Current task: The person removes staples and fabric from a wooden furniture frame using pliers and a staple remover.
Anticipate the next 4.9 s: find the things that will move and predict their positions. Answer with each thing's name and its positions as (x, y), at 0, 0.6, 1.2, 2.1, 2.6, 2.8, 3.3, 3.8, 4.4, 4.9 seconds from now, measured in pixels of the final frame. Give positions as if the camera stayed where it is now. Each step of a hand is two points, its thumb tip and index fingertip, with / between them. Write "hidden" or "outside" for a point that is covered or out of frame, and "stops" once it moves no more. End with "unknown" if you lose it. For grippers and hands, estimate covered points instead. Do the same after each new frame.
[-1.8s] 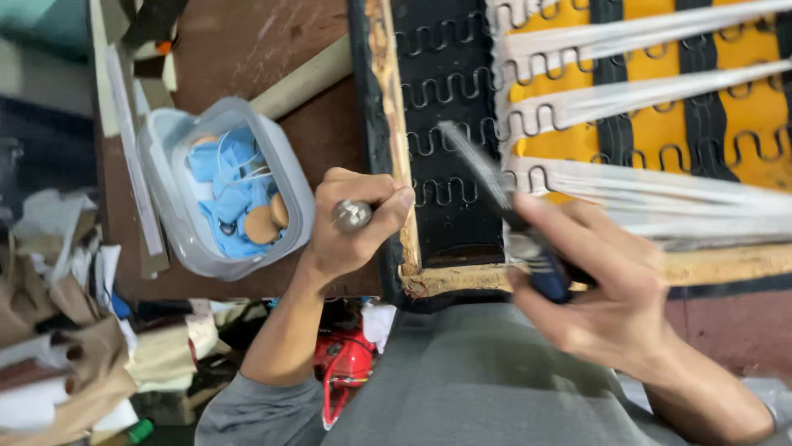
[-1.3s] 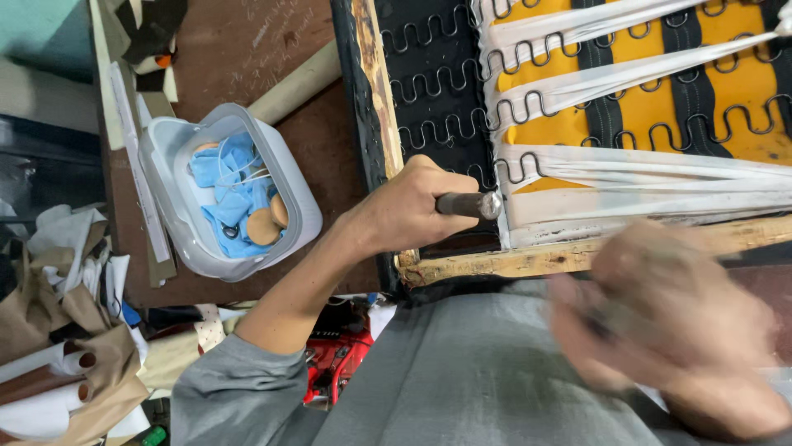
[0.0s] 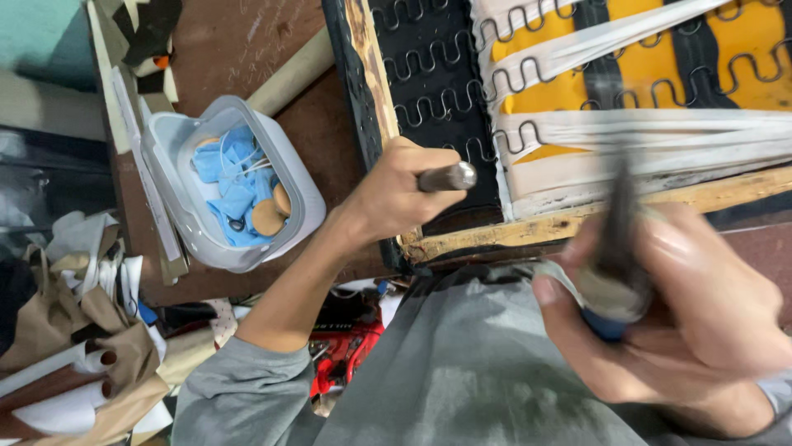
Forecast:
metal-handled staple remover: (439, 180) (263, 213) (339, 180) (450, 198) (241, 211) (258, 196) (358, 225) (355, 227) (355, 226) (346, 230)
blue-handled needle-nose pliers: (613, 275) (674, 208) (607, 229) (503, 214) (579, 201) (520, 195) (412, 174) stops
left hand: (461, 185)/(437, 188) (258, 186)/(261, 207) (409, 164)/(381, 193) (462, 211)/(450, 205) (225, 195)/(241, 223) (313, 187)/(298, 205) (397, 236)/(363, 244) (392, 237)/(361, 247) (392, 237)/(361, 247) (385, 243)/(348, 246)
right hand: (546, 255)/(575, 185) (599, 253)/(726, 136) (573, 254)/(636, 173) (529, 273)/(522, 189) (548, 242)/(595, 145) (511, 238)/(525, 154) (399, 220)/(423, 157) (400, 220)/(417, 169) (406, 211)/(407, 155) (399, 218)/(399, 166)

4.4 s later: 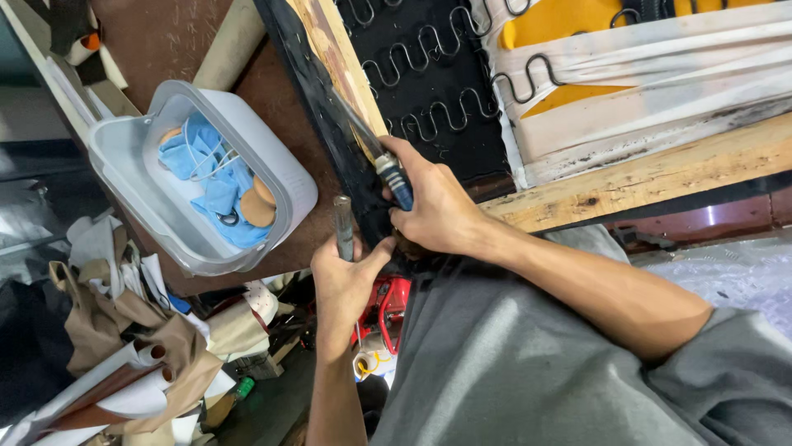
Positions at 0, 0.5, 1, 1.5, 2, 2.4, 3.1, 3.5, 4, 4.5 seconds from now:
metal-handled staple remover: (345, 240) (336, 249) (287, 266) (242, 309) (322, 279) (415, 243) (277, 260) (208, 333) (246, 337) (370, 204)
blue-handled needle-nose pliers: (386, 164) (392, 169) (409, 145) (385, 182) (403, 172) (552, 182) outside (587, 298) (516, 258) (471, 287)
left hand: (391, 240)/(359, 263) (384, 251)/(343, 268) (335, 251)/(323, 264) (315, 241)/(302, 275) (402, 227)/(367, 268) (448, 247)/(430, 255) (336, 251)/(337, 256) (267, 292)/(246, 321) (325, 281)/(296, 325) (390, 227)/(359, 221)
right hand: (399, 213)/(383, 141) (393, 224)/(377, 157) (400, 211)/(406, 127) (398, 232)/(391, 153) (410, 212)/(407, 142) (536, 235)/(542, 141) (652, 260)/(684, 242) (551, 343)/(558, 251) (505, 297)/(492, 227) (477, 316)/(457, 254)

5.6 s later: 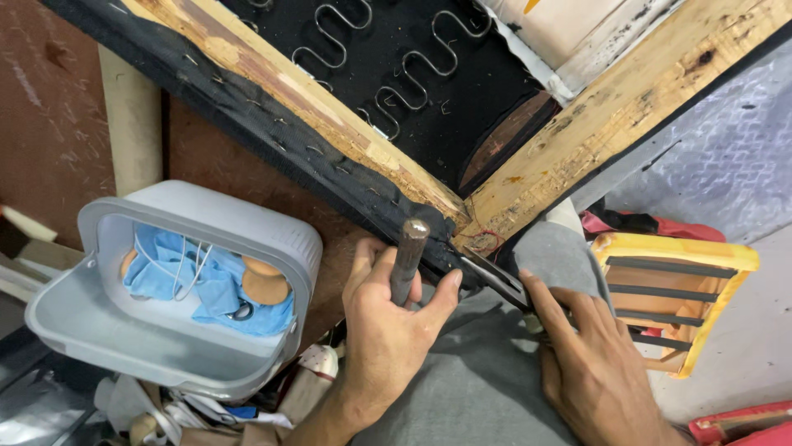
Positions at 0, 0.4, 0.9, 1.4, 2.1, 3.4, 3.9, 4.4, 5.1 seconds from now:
metal-handled staple remover: (406, 266) (408, 267) (412, 269) (406, 269) (400, 273) (394, 287) (405, 278) (409, 282) (401, 276)
blue-handled needle-nose pliers: (526, 304) (519, 301) (518, 292) (514, 290) (703, 324) (678, 283) (521, 323) (519, 306) (499, 304)
left hand: (459, 280)/(416, 295) (459, 283)/(416, 296) (460, 288)/(418, 301) (459, 288)/(421, 305) (462, 285)/(418, 290) (452, 289)/(419, 274) (458, 281)/(427, 281) (461, 282)/(430, 288) (454, 278)/(428, 270)
right hand: (554, 347)/(532, 274) (546, 340)/(525, 274) (547, 326)/(522, 268) (503, 324)/(489, 306) (648, 332)/(660, 292) (624, 318)/(634, 282) (522, 357)/(511, 299) (527, 336)/(514, 276) (488, 325)/(480, 299)

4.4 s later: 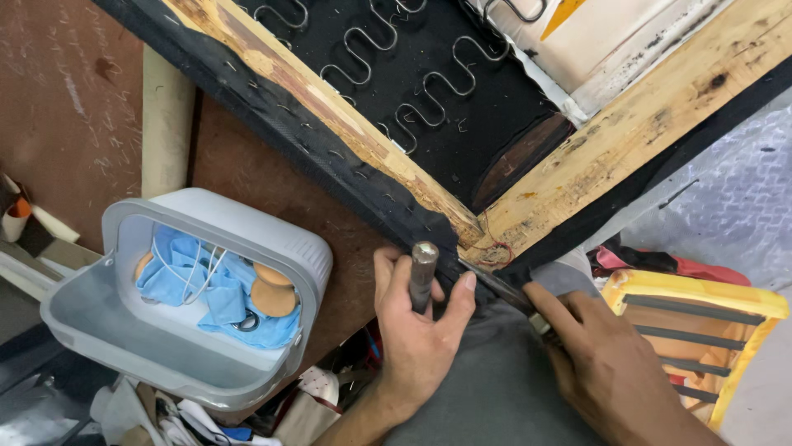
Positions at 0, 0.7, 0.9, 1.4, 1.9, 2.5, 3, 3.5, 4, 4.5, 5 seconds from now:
metal-handled staple remover: (421, 280) (413, 274) (426, 271) (409, 248) (417, 240) (402, 234) (406, 250) (403, 255) (409, 261) (409, 257) (406, 254)
blue-handled needle-nose pliers: (535, 315) (514, 313) (624, 304) (659, 332) (526, 320) (493, 324) (469, 335) (539, 348) (522, 300) (540, 307) (787, 335)
left hand: (471, 281)/(441, 287) (465, 277)/(440, 270) (473, 278)/(443, 276) (460, 258)/(419, 275) (448, 243)/(429, 265) (445, 235)/(424, 259) (446, 251)/(428, 266) (448, 266)/(421, 288) (451, 267)/(423, 291) (452, 264)/(425, 286) (455, 262)/(427, 281)
right hand: (543, 346)/(529, 284) (504, 335)/(495, 309) (608, 311)/(610, 286) (632, 356)/(631, 311) (526, 363)/(492, 324) (479, 357)/(460, 337) (442, 333)/(444, 313) (530, 382)/(523, 323) (548, 344)/(538, 270) (514, 328)/(553, 359) outside/(728, 320)

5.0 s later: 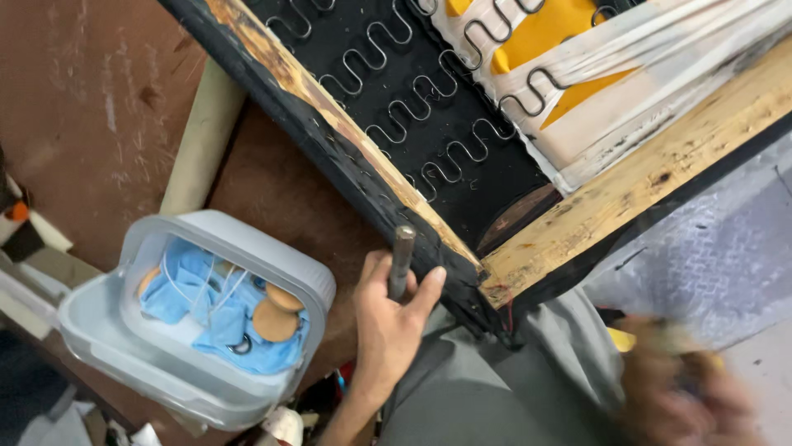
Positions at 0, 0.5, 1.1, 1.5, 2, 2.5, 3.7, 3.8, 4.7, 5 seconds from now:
metal-handled staple remover: (400, 264) (406, 239) (425, 241) (385, 255) (373, 207) (387, 245) (421, 280) (421, 274) (346, 150) (343, 164)
blue-handled needle-nose pliers: (678, 359) outside (509, 152) (516, 145) (548, 141) outside (643, 56) (618, 74) (555, 147) (544, 127)
left hand: (440, 274)/(414, 289) (431, 240)/(406, 253) (443, 234)/(414, 250) (410, 241)/(407, 260) (392, 192)/(392, 220) (413, 224)/(406, 252) (468, 270)/(446, 285) (467, 268)/(445, 283) (380, 146)/(368, 165) (385, 146)/(373, 176)
right hand: (703, 369)/(639, 349) (730, 231)/(723, 193) (527, 175)/(493, 152) (532, 165)/(498, 148) (568, 156)/(531, 135) outside (630, 96)/(606, 59) (608, 113)/(587, 76) (559, 165)/(534, 125) (542, 154)/(527, 118)

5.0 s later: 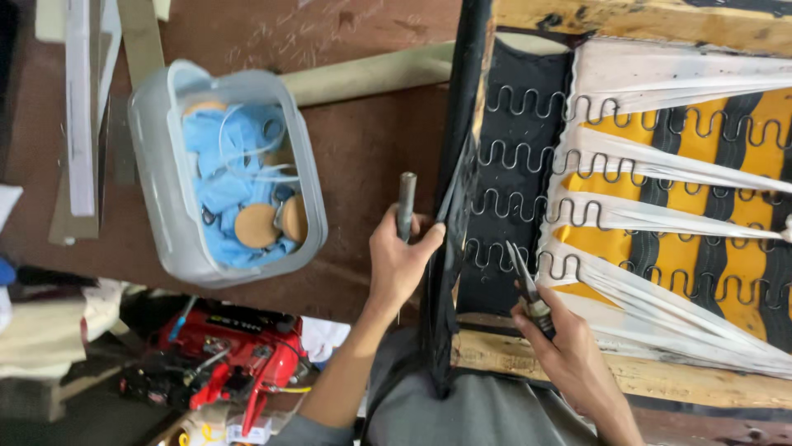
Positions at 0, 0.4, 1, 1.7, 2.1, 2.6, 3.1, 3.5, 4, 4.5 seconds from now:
metal-handled staple remover: (405, 208) (434, 171) (525, 65) (546, 104) (511, 113) (356, 68) (503, 57) (526, 103) (355, 30) (523, 59)
blue-handled needle-nose pliers: (535, 305) (517, 292) (560, 280) (623, 233) (715, 128) (791, 171) (724, 177) (674, 134) (790, 166) (744, 176)
left hand: (440, 225)/(414, 234) (463, 176)/(440, 187) (569, 66)/(534, 99) (580, 107)/(533, 127) (547, 110)/(515, 123) (372, 35)/(358, 74) (545, 63)/(507, 94) (548, 101)/(526, 107) (378, 2)/(363, 37) (556, 62)/(518, 86)
right hand: (520, 319)/(529, 290) (508, 306)/(515, 275) (548, 292)/(549, 262) (614, 275)/(655, 199) (676, 180)/(776, 83) (736, 213)/outside (687, 222)/(780, 124) (637, 200)/(713, 85) (732, 206)/outside (699, 215)/outside

